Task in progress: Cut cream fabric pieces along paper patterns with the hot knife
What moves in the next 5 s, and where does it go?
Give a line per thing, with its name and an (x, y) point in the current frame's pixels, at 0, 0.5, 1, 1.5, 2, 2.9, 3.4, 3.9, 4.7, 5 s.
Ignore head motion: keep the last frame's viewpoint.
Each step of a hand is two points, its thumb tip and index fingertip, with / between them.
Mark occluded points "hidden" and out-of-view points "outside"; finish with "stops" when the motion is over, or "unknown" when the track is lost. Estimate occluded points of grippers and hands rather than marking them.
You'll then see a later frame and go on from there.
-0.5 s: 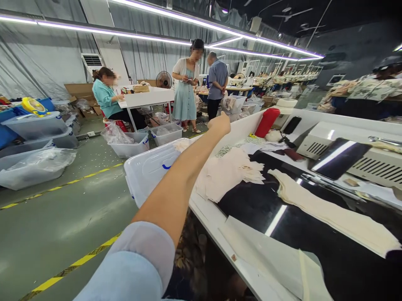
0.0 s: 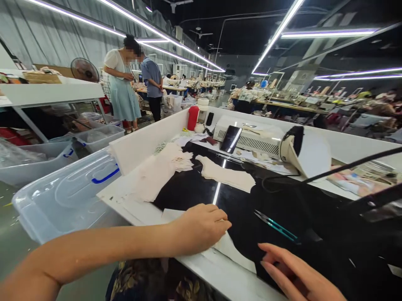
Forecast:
cream fabric piece: (223, 242) (217, 254) (209, 250) (211, 249) (216, 264) stops
black corded hot knife: (377, 206) (358, 198) (339, 189) (323, 191) (294, 182) (293, 186) (292, 184) (292, 184) (289, 184) (287, 184)
left hand: (221, 231)/(225, 230) (225, 251)/(227, 245) (214, 230)/(210, 227) (222, 224)/(229, 221) (230, 245)/(231, 242) (231, 240)/(233, 236) (229, 241)/(230, 234) (230, 242)/(230, 234) (228, 243)/(231, 233) (228, 245)/(229, 233)

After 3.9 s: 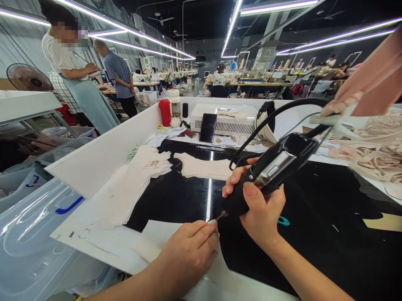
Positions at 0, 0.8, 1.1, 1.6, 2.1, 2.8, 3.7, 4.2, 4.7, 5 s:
cream fabric piece: (214, 269) (214, 269) (214, 269) (212, 266) (171, 221) (170, 219) (169, 217) stops
black corded hot knife: (269, 173) (265, 172) (263, 175) (272, 170) (305, 191) (295, 191) (295, 189) (295, 189) (298, 187) (294, 190)
left hand: (220, 246)/(221, 235) (219, 247)/(221, 233) (220, 248)/(220, 233) (214, 240)/(218, 230) (214, 252)/(217, 242) (221, 259)/(220, 243) (219, 256)/(217, 238) (218, 254)/(218, 240) stops
right hand: (242, 179)/(250, 166) (234, 178)/(246, 168) (234, 182)/(244, 168) (239, 177)/(250, 164) (268, 199)/(272, 179) (256, 198)/(264, 181) (256, 198)/(264, 183) (255, 197)/(264, 180) (260, 195)/(266, 178) (254, 195)/(264, 183)

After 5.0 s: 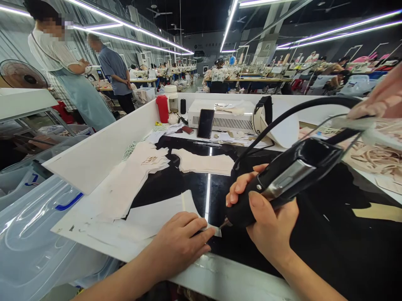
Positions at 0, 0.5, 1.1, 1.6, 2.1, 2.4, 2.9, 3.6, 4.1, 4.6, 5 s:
cream fabric piece: (166, 210) (166, 210) (169, 210) (171, 211) (172, 211) (171, 211) (171, 211) (171, 211) (171, 212) (183, 206) (191, 222)
black corded hot knife: (283, 180) (291, 186) (301, 188) (289, 188) (269, 176) (274, 174) (279, 178) (274, 185) (284, 187) (286, 173) (279, 162)
left hand: (214, 245)/(215, 232) (212, 244)/(214, 231) (207, 243)/(211, 231) (211, 245)/(212, 230) (214, 244)/(214, 230) (214, 244)/(214, 232) (212, 245)/(214, 232) (212, 243)/(214, 231) (211, 243)/(213, 231) (193, 228)/(199, 219) (193, 242)/(195, 250)
right hand: (246, 186)/(255, 175) (248, 193)/(256, 179) (261, 198)/(267, 180) (260, 194)/(266, 174) (237, 182)/(248, 169) (241, 181)/(253, 168) (245, 187)/(258, 171) (240, 194)/(249, 175) (251, 197)/(261, 177) (251, 177)/(265, 165) (251, 162)/(262, 155)

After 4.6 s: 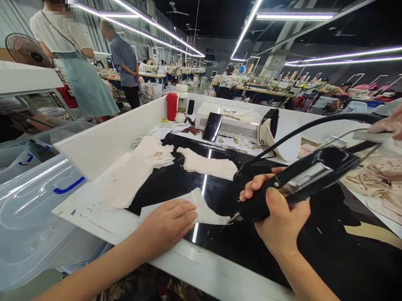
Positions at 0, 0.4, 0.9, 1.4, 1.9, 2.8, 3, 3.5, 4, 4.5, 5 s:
cream fabric piece: (185, 203) (191, 219) (186, 225) (182, 229) (181, 230) (181, 232) (181, 233) (181, 234) (183, 236) (183, 239) (190, 217)
black corded hot knife: (295, 182) (288, 171) (273, 171) (254, 166) (247, 168) (254, 173) (253, 174) (254, 179) (261, 174) (272, 173) (275, 181)
left hand: (194, 225)/(199, 218) (192, 239)/(193, 247) (199, 223)/(214, 207) (194, 226)/(203, 206) (194, 226)/(200, 212) (194, 229)/(202, 213) (194, 229)/(204, 212) (195, 229)/(209, 207) (195, 230)/(204, 213) (187, 226)/(191, 231) (185, 204)/(199, 207)
right hand: (261, 182)/(273, 173) (261, 169)/(271, 163) (245, 170)/(255, 169) (231, 167)/(239, 167) (223, 172)/(230, 169) (224, 175)/(236, 166) (226, 176)/(236, 167) (224, 183)/(232, 173) (231, 176)/(243, 168) (242, 176)/(248, 168) (247, 182)/(253, 172)

